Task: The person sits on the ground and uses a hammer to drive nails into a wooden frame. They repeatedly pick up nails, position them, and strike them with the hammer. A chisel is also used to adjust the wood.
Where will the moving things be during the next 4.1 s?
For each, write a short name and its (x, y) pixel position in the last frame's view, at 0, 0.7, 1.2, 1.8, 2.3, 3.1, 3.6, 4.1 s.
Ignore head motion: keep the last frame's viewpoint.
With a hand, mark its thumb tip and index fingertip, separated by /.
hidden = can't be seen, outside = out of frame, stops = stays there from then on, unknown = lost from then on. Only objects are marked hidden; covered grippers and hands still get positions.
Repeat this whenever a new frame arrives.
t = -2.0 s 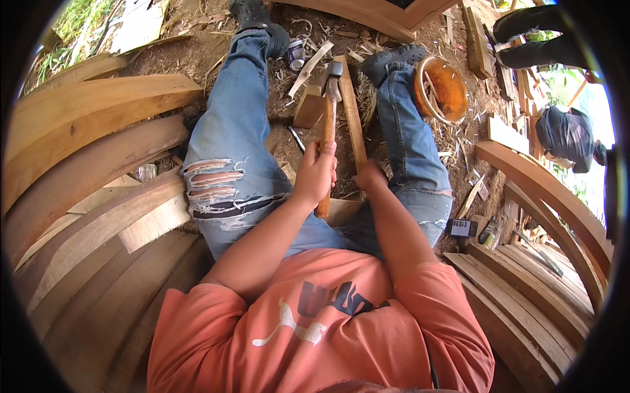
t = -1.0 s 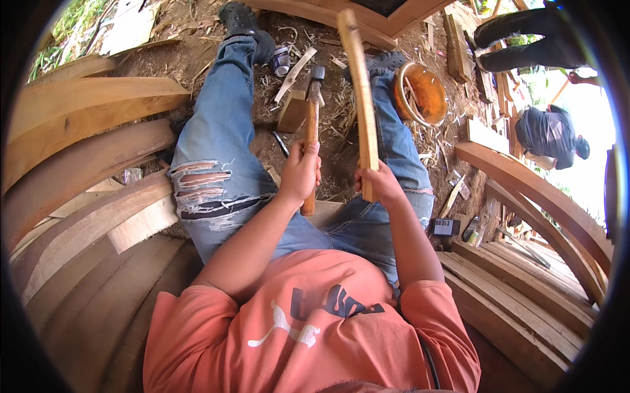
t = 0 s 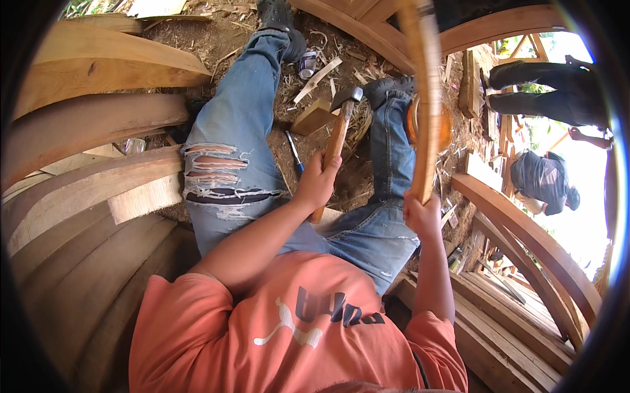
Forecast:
long wooden stick: (429, 98) (376, 110) (401, 99) (475, 97) (386, 119) (465, 119) (462, 118) (455, 107)
right hand: (405, 192)/(406, 201) (388, 197)/(392, 202) (400, 188)/(402, 195) (408, 195)/(409, 200) (395, 208)/(399, 210) (425, 194)/(427, 191) (418, 205)/(423, 191) (414, 190)/(422, 180)

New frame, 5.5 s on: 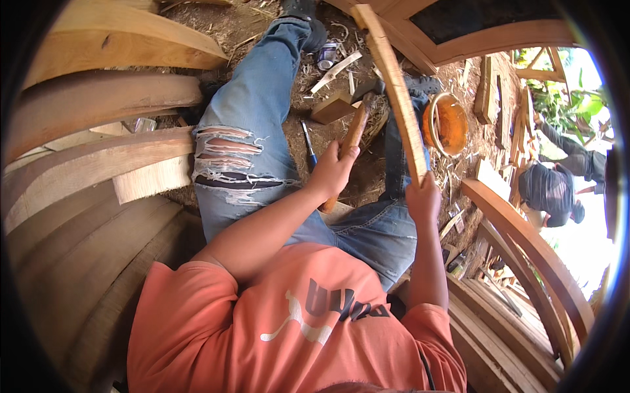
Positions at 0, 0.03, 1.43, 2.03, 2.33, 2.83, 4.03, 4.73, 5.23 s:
long wooden stick: (400, 95) (409, 93) (515, 105) (397, 97) (511, 110) (444, 73) (487, 84) (516, 110) (401, 130)
right hand: (413, 186)/(421, 184) (417, 184)/(425, 181) (437, 179)/(442, 173) (421, 186)/(427, 185) (454, 186)/(458, 180) (433, 187)/(439, 185) (446, 178)/(453, 173) (436, 201)/(443, 185) (397, 223)/(398, 221)

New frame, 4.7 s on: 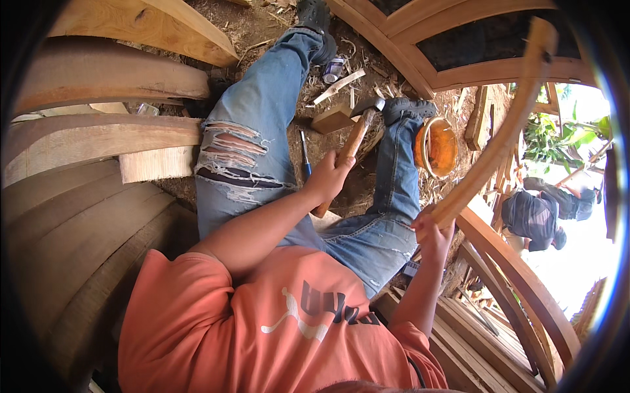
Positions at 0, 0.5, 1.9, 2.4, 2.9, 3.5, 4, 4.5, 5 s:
hatchet with wooden handle: (348, 150) (350, 150) (347, 148) (348, 148) (347, 148) (346, 150) (349, 149) (349, 149) (367, 158)
long wooden stick: (507, 138) (397, 147) (524, 217) (533, 191) (460, 158) (458, 166) (423, 234) (430, 206) (430, 206)
right hand: (424, 217)/(431, 202) (384, 235)/(385, 233) (442, 229)/(433, 234) (448, 225)/(439, 231) (412, 226)/(407, 235) (410, 237)/(407, 244) (410, 251)/(407, 256) (332, 208)/(340, 193) (347, 186)/(349, 182)

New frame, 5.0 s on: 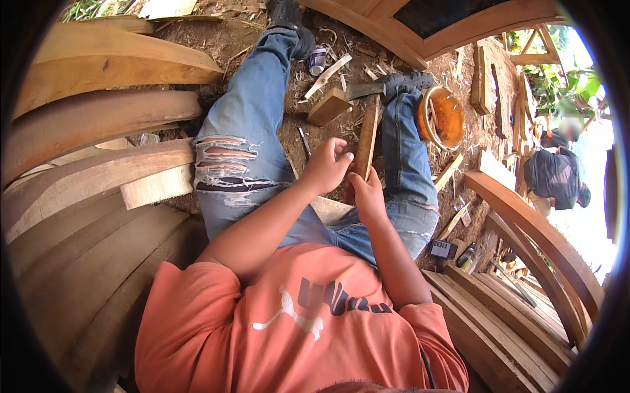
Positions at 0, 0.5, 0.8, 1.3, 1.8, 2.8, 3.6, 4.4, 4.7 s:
hatchet with wooden handle: (365, 142) (362, 150) (358, 151) (356, 149) (363, 142) (359, 146) (347, 138) (326, 138) (322, 136)
left hand: (348, 151)/(342, 142) (329, 112)/(329, 96) (328, 115)/(326, 105) (330, 115)/(327, 106) (329, 112)/(326, 103) (331, 115)/(329, 107) (319, 108)/(303, 100) (322, 143)/(324, 154) (317, 140)/(321, 152)
right hand: (350, 174)/(352, 170) (348, 190)/(356, 180) (348, 192)/(358, 179) (345, 185)/(352, 180) (348, 180)/(354, 175) (347, 182)/(353, 178) (338, 180)/(344, 177) (390, 181)/(393, 172) (430, 204)/(428, 207)

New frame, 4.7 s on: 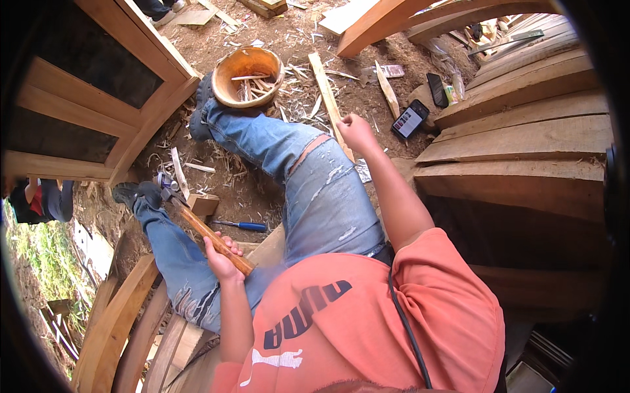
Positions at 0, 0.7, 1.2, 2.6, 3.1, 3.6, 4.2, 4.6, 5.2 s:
hatchet with wooden handle: (203, 230) (205, 229) (210, 232) (220, 206) (215, 206) (216, 213) (218, 209) stops
long wooden stick: (330, 103) (330, 106) (347, 111) (206, 154) (250, 171) (264, 196) (187, 103) (177, 121) (166, 73)
left hand: (203, 237)/(218, 233) (210, 242)/(225, 237) (213, 240)/(228, 234) (227, 214)/(242, 209) (221, 213)/(236, 209) (221, 220)/(237, 216) (227, 215)/(241, 217) stops
right hand: (335, 124)/(343, 125) (345, 159)/(354, 156) (355, 149)/(357, 154) (288, 198)/(296, 195) (295, 200)/(306, 201) (303, 222)/(315, 224) (258, 196)/(264, 195) (241, 196)/(250, 197) (225, 191)/(234, 192)

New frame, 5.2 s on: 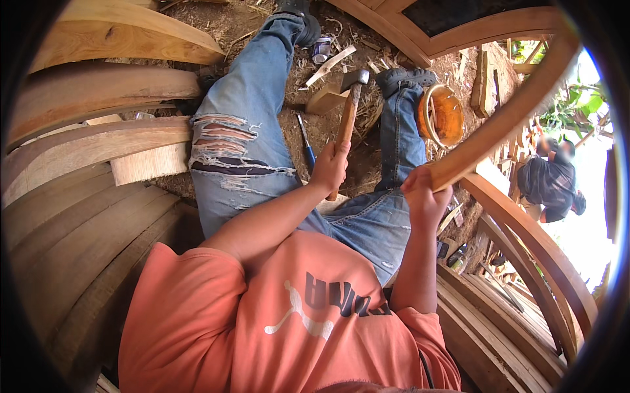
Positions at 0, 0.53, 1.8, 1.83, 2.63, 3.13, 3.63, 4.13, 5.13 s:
long wooden stick: (512, 118) (537, 130) (547, 173) (542, 173) (398, 105) (541, 202) (538, 171) (504, 98) (441, 197)
right hand: (418, 165)/(413, 169) (442, 163)/(432, 168) (458, 157)/(444, 165) (448, 158)/(436, 164) (387, 183)/(386, 187) (458, 176)/(452, 180) (461, 175)/(454, 180) (429, 167)/(424, 173) (424, 216)/(422, 226)

